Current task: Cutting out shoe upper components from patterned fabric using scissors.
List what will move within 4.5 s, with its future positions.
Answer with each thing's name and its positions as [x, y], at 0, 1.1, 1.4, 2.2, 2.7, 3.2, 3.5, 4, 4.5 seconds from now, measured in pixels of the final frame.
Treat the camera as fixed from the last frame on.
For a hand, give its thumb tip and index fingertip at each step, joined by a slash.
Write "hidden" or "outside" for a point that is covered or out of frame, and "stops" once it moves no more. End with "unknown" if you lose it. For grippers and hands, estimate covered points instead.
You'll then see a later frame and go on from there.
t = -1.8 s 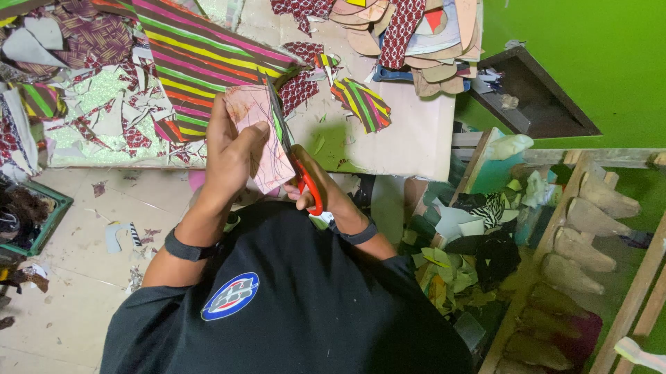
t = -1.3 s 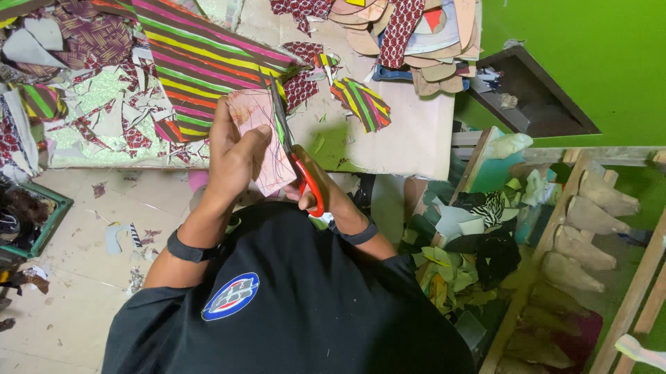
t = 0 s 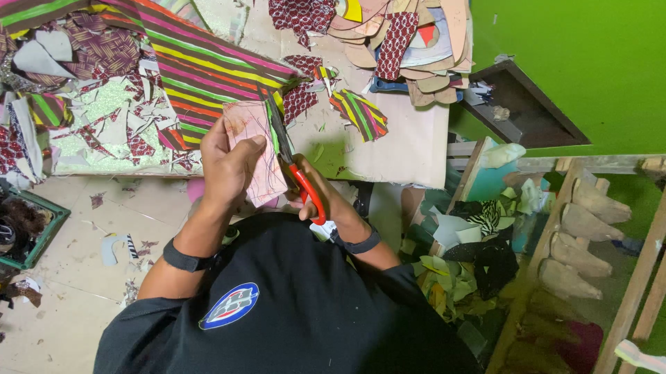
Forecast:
red and yellow handled scissors: [289, 162] [287, 162] [287, 160] [290, 159] [289, 157] [290, 145] [287, 113] [276, 100] [251, 88]
pink pattern template: [257, 152] [256, 151] [258, 153] [261, 153] [261, 153] [257, 145] [211, 116] [140, 73] [141, 73]
large striped fabric sheet: [202, 68] [201, 69] [203, 70] [201, 71] [198, 69] [208, 66] [206, 41] stops
small striped fabric cutout: hidden hidden hidden hidden hidden hidden [233, 97] [145, 33] [120, 49]
left hand: [258, 137]/[254, 112] [255, 136]/[253, 112] [257, 138]/[255, 117] [262, 140]/[261, 116] [262, 140]/[261, 117] [259, 130]/[260, 106] [213, 102]/[208, 65] [145, 62]/[127, 46] [159, 77]/[116, 26]
right hand: [307, 218]/[297, 158] [296, 215]/[283, 173] [297, 213]/[281, 169] [303, 213]/[288, 175] [304, 212]/[287, 166] [294, 191]/[291, 151] [277, 146]/[284, 130] [274, 120]/[291, 106] [258, 98]/[268, 90]

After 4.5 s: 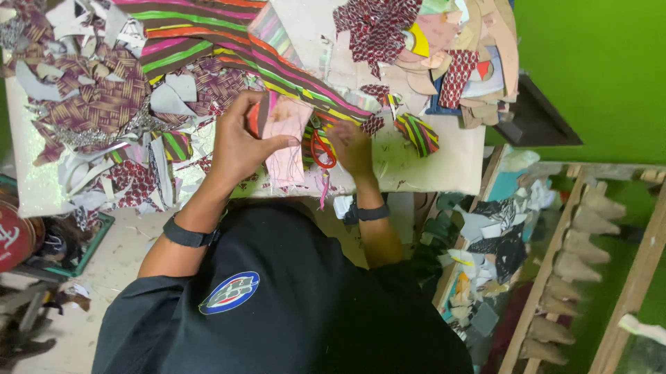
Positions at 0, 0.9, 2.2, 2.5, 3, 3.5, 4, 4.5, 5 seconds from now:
red and yellow handled scissors: [316, 135] [316, 135] [316, 135] [316, 135] [316, 135] [316, 135] [316, 135] [316, 135] [349, 129]
pink pattern template: [285, 138] [355, 148] [329, 162] [320, 169] [287, 173] [306, 174] [381, 180] [400, 166] [339, 133]
small striped fabric cutout: [260, 114] [399, 130] [419, 133] stops
left hand: [297, 140]/[273, 105] [349, 157]/[345, 138] [319, 165]/[312, 161] [311, 172]/[306, 167] [276, 172]/[274, 167] [262, 154]/[267, 151] [285, 139]/[288, 142] [377, 174]/[381, 161] [327, 140]/[324, 136]
right hand: [329, 133]/[335, 126] [426, 132]/[424, 131] [358, 166]/[356, 149] [332, 163]/[321, 158] [305, 166]/[298, 162] [338, 174]/[335, 165] [401, 192]/[403, 184] [414, 179]/[418, 174] [370, 157]/[375, 151]

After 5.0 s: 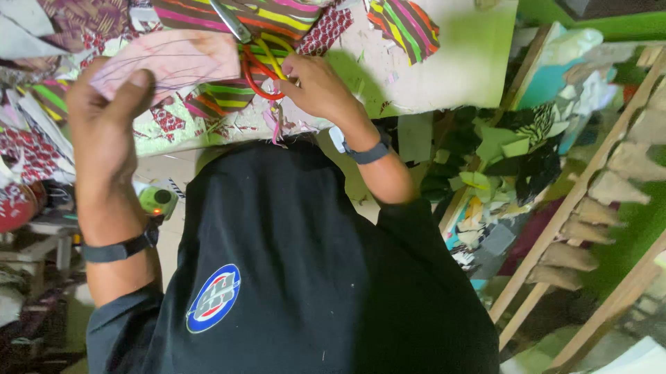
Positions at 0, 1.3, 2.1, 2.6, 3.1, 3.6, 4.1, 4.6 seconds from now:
red and yellow handled scissors: [248, 42] [189, 61] [361, 59] [344, 54] [305, 69] stops
pink pattern template: [169, 60] outside [176, 74] [192, 62] [155, 82] [66, 129] [33, 140] [4, 164]
large striped fabric sheet: [224, 21] [224, 21] [224, 21] [224, 21] [224, 21] [227, 15] [233, 2] outside
left hand: [142, 77]/[141, 69] outside [146, 87]/[150, 83] [165, 75]/[164, 77] [132, 99]/[139, 93] [44, 152]/[56, 143] [14, 167]/[15, 146] outside
right hand: [277, 83]/[287, 72] [220, 109]/[232, 95] [351, 95]/[364, 96] [335, 95]/[347, 86] [279, 64]/[288, 40] [277, 4]/outside outside outside

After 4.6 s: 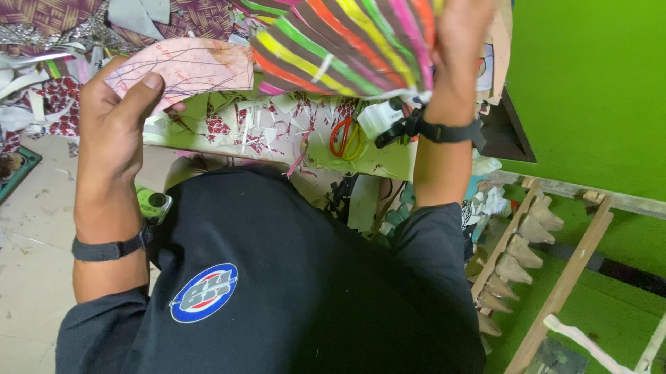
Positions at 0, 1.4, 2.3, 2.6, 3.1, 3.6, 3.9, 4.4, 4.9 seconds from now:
pink pattern template: [183, 69] outside [242, 32] [256, 31] [241, 39] [244, 45] [247, 57] [213, 82] outside
large striped fabric sheet: [343, 44] outside outside outside outside outside outside outside outside
left hand: [157, 75]/[168, 62] outside outside outside outside outside outside outside outside
right hand: outside outside [271, 49]/[276, 50] [284, 43]/[288, 45] [273, 50]/[278, 53] [272, 61]/[276, 64] [273, 70]/[278, 71] [238, 79]/[238, 77] [260, 6]/[251, 6]

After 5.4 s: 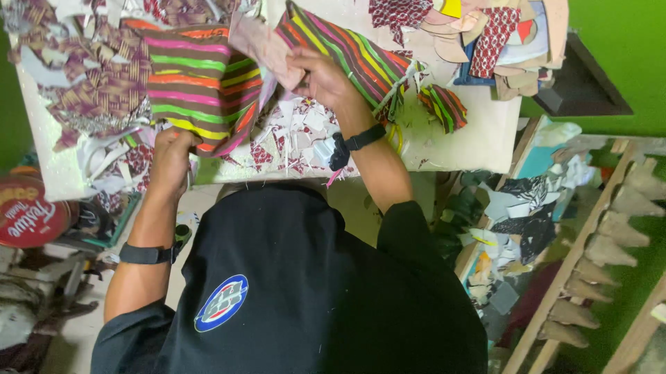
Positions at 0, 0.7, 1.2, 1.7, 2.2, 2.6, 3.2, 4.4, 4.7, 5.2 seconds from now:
pink pattern template: [266, 48] [277, 55] [314, 28] [327, 55] [326, 94] [335, 104] [329, 100] [301, 120] [307, 129] [309, 129]
large striped fabric sheet: [229, 83] [242, 95] [240, 79] [223, 65] [265, 102] [269, 108] [280, 109] [275, 95] [293, 96] [289, 93]
left hand: [193, 140]/[202, 141] [213, 151]/[222, 149] [165, 97]/[179, 112] [207, 117]/[219, 113] [278, 124]/[288, 123] [282, 131]/[285, 131] [303, 117]/[301, 112] [312, 145]/[308, 138] [309, 137]/[302, 132] [308, 135]/[304, 130]
right hand: [292, 57]/[290, 55] [294, 60]/[298, 65] [332, 44]/[327, 44] [342, 77]/[336, 78] [346, 113]/[341, 115] [360, 114]/[358, 119] [351, 101]/[343, 100] [326, 118]/[324, 118] [327, 123]/[326, 126] [329, 122]/[331, 124]

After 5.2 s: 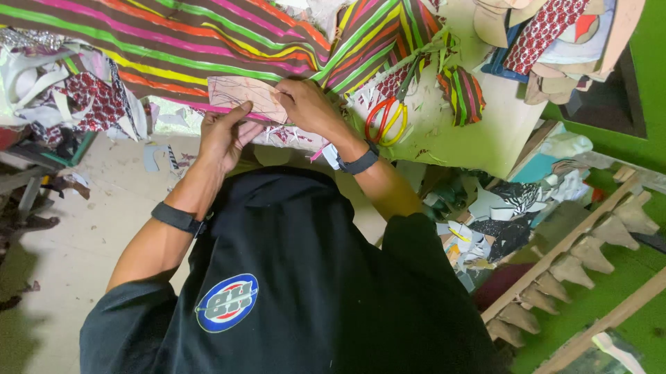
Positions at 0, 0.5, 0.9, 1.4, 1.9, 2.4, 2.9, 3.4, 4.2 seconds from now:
red and yellow handled scissors: [399, 100] [399, 100] [399, 100] [399, 100] [399, 100] [399, 100] [399, 100] [332, 82] [337, 98]
pink pattern template: [248, 98] [249, 97] [240, 84] [150, 69] [107, 58] [118, 68] [123, 56] [123, 32] hidden
large striped fabric sheet: [224, 44] [225, 46] [207, 41] [90, 12] [1, 0] [20, 3] [49, 3] outside hidden
left hand: [245, 105]/[245, 97] [245, 98]/[248, 97] [235, 90]/[240, 83] [142, 75]/[162, 70] [95, 64]/[100, 44] [117, 68]/[116, 43] [132, 64]/[119, 36] [136, 46]/[143, 21] unknown
right hand: [275, 94]/[279, 97] [285, 99]/[289, 91] [284, 134]/[274, 140] [232, 79]/[221, 67] [171, 81]/[173, 67] [173, 87]/[179, 76] [233, 93]/[237, 93] [324, 115]/[337, 116] [321, 123]/[330, 134]

